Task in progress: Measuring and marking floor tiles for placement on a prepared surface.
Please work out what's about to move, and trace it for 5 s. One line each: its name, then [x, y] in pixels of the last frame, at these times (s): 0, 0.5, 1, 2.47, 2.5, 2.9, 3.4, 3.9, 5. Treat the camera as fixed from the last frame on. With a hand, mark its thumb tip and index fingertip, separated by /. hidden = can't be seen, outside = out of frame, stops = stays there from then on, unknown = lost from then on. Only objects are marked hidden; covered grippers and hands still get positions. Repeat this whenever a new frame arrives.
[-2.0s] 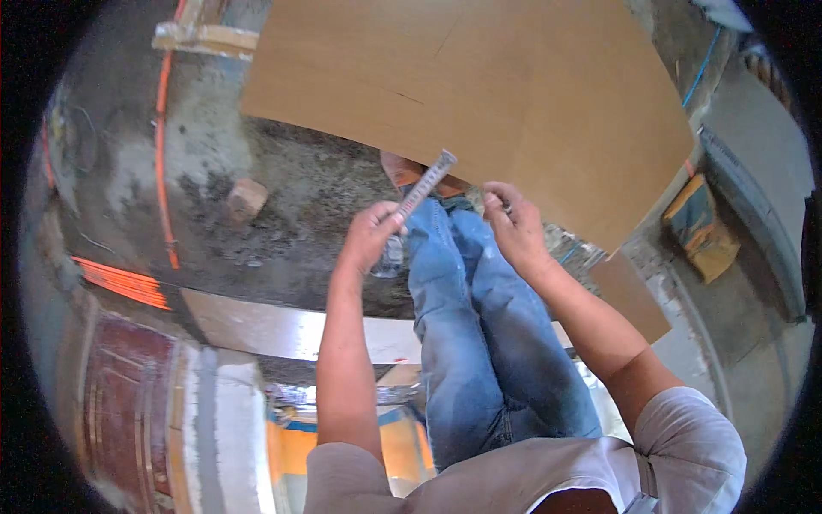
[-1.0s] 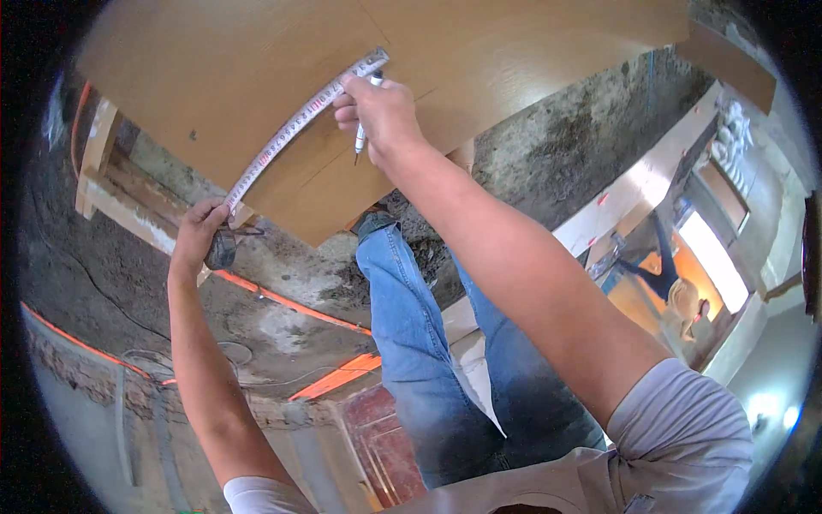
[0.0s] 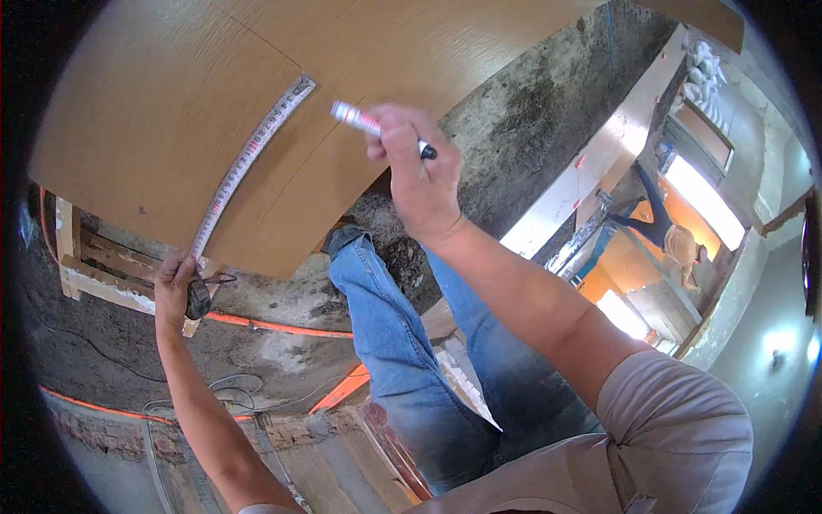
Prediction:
tape measure: [197, 298] [196, 299] [195, 299] [244, 316] [251, 320] [341, 322] [316, 334] [360, 213] [256, 306]
white and red marker pen: [380, 130] [349, 101] [348, 99] [421, 191] [418, 207] [397, 251] [580, 75] [523, 88] [423, 202]
left hand: [190, 259]/[196, 259] [189, 259]/[193, 265] [190, 259]/[194, 267] [240, 280]/[243, 285] [249, 286]/[251, 291] [339, 287]/[337, 286] [308, 291]/[306, 300] [373, 161]/[371, 175] [257, 272]/[256, 274]
right hand: [380, 126]/[371, 123] [343, 105]/[346, 89] [346, 102]/[346, 92] [413, 183]/[408, 173] [411, 199]/[405, 190] [382, 235]/[383, 249] [578, 31]/[580, 40] [512, 38]/[511, 46] [387, 177]/[381, 177]

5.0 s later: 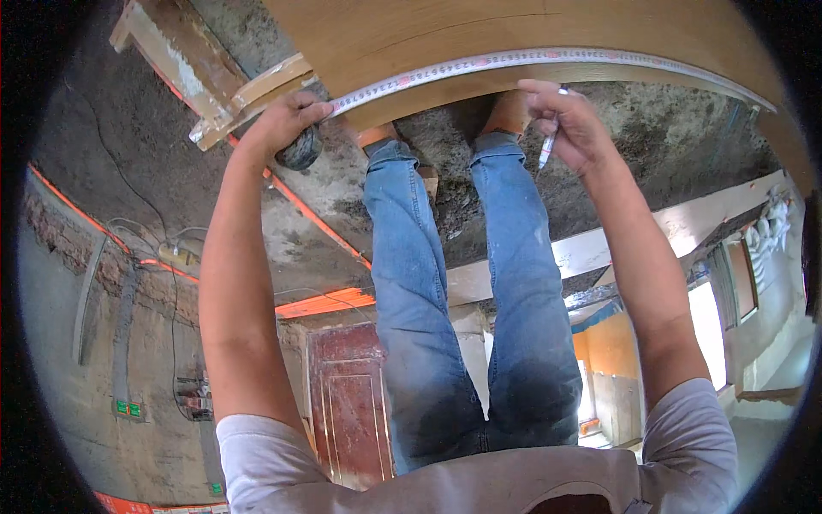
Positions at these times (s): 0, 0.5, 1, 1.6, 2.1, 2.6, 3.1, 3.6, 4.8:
tape measure: [299, 148] [307, 160] [314, 157] [312, 159] [313, 157] [302, 155] [314, 172] [349, 209] [319, 157]
white and red marker pen: [551, 135] [449, 121] [437, 73] [435, 82] [435, 79] [494, 101] [604, 100] [594, 115] [407, 119]
left hand: [327, 111]/[321, 117] [345, 121]/[343, 128] [344, 123]/[347, 125] [344, 121]/[344, 127] [344, 122]/[345, 123] [343, 120]/[344, 126] [347, 137]/[349, 142] [396, 179]/[393, 179] [342, 124]/[342, 125]
right hand: [535, 91]/[523, 90] [473, 70]/[446, 110] [413, 76]/[414, 74] [412, 89]/[412, 87] [408, 88]/[409, 85] [465, 92]/[465, 105] [603, 79]/[596, 79] [593, 89]/[581, 81] [386, 105]/[377, 115]

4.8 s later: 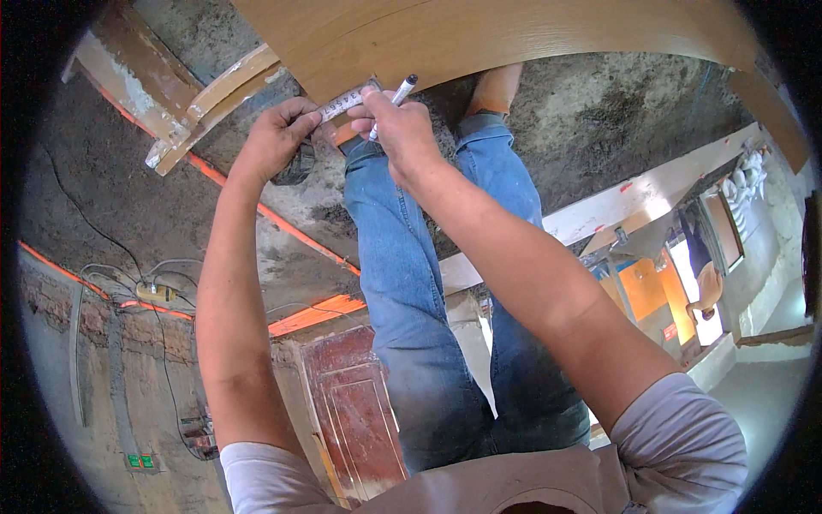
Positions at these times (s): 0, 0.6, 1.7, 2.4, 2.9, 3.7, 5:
tape measure: [295, 161] [292, 157] [258, 129] [274, 146] [299, 167] [377, 304] outside
white and red marker pen: [393, 105] [446, 149] [386, 82] [396, 108] [414, 141] [513, 290] hidden
left hand: [317, 120]/[316, 121] [315, 116]/[314, 119] [287, 81]/[283, 92] [303, 102]/[300, 110] [326, 127]/[323, 131] [402, 278]/[383, 250] outside
right hand: [368, 92]/[357, 104] [439, 123]/[417, 138] [374, 100]/[380, 68] [388, 126]/[394, 96] [405, 155]/[409, 128] [495, 306]/[494, 283] unknown

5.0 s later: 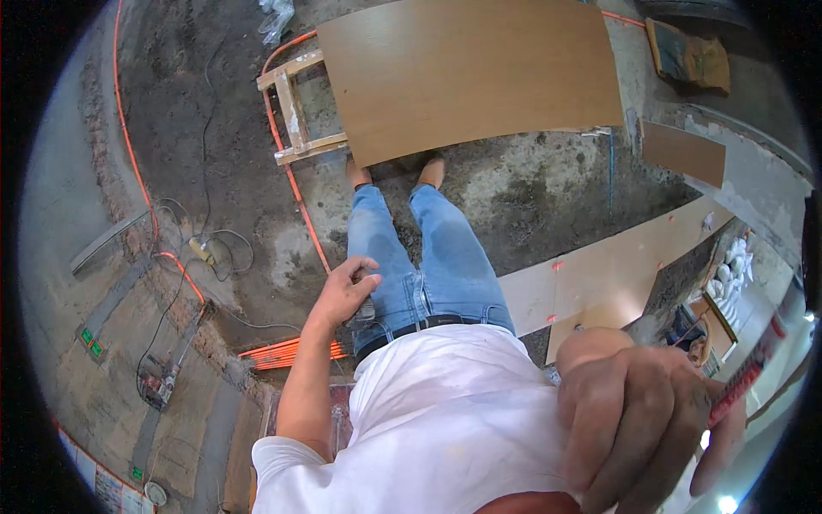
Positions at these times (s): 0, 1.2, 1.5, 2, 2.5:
tape measure: [362, 308] [394, 304] [411, 316] [386, 340] [258, 340]
white and red marker pen: [745, 375] [513, 263] [496, 278] [447, 293] [259, 276]
left hand: [378, 280]/[375, 270] [421, 268]/[416, 253] [436, 281]/[435, 266] [408, 304]/[412, 294] [264, 307]/[269, 298]
right hand: [632, 450]/[634, 448] [568, 231]/[516, 260] [531, 238]/[503, 272] [456, 262]/[462, 289] [253, 259]/[265, 270]

